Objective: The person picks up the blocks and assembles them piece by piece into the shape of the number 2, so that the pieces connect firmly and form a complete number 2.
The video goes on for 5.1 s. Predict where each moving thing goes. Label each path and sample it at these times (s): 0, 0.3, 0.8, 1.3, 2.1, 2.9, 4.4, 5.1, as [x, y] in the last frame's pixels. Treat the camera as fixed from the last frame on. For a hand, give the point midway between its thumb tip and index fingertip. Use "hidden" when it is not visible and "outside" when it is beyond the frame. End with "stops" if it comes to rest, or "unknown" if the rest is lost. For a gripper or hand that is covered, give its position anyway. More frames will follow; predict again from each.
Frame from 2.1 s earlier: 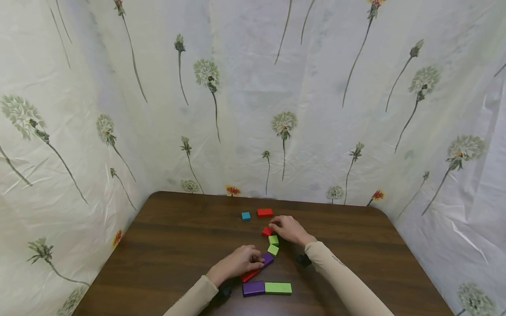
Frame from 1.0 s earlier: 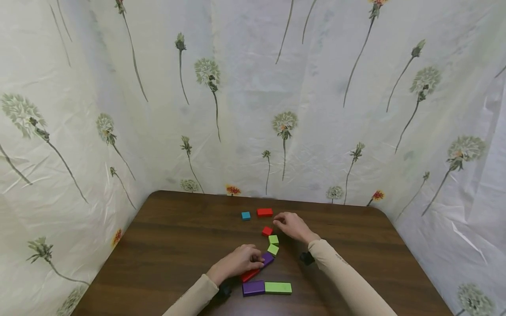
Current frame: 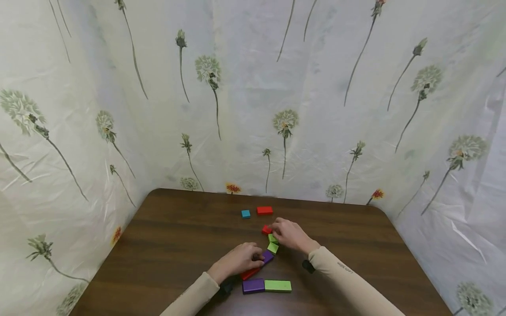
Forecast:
left hand: [270, 259] [271, 259] [273, 254] [260, 221] [262, 205] [270, 208] [272, 210] [264, 216]

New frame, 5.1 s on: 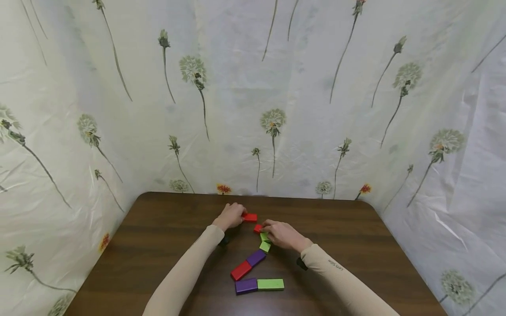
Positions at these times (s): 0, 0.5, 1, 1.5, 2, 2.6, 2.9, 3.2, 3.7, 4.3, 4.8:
left hand: [255, 215] [252, 217] [254, 219] [254, 220] [251, 223] [253, 222] [255, 221] [255, 219] [256, 218] [251, 213] [245, 211]

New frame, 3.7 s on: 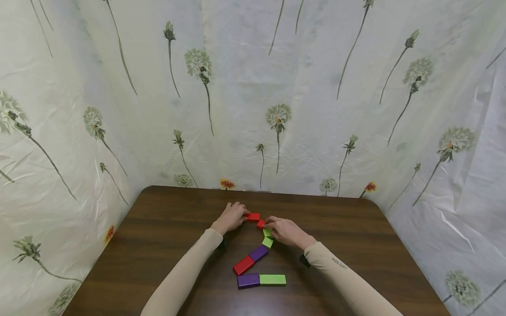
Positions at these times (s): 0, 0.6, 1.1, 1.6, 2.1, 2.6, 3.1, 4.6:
left hand: [259, 214] [254, 209] [249, 207] [250, 208] [251, 209] [252, 210] [253, 210] [248, 208]

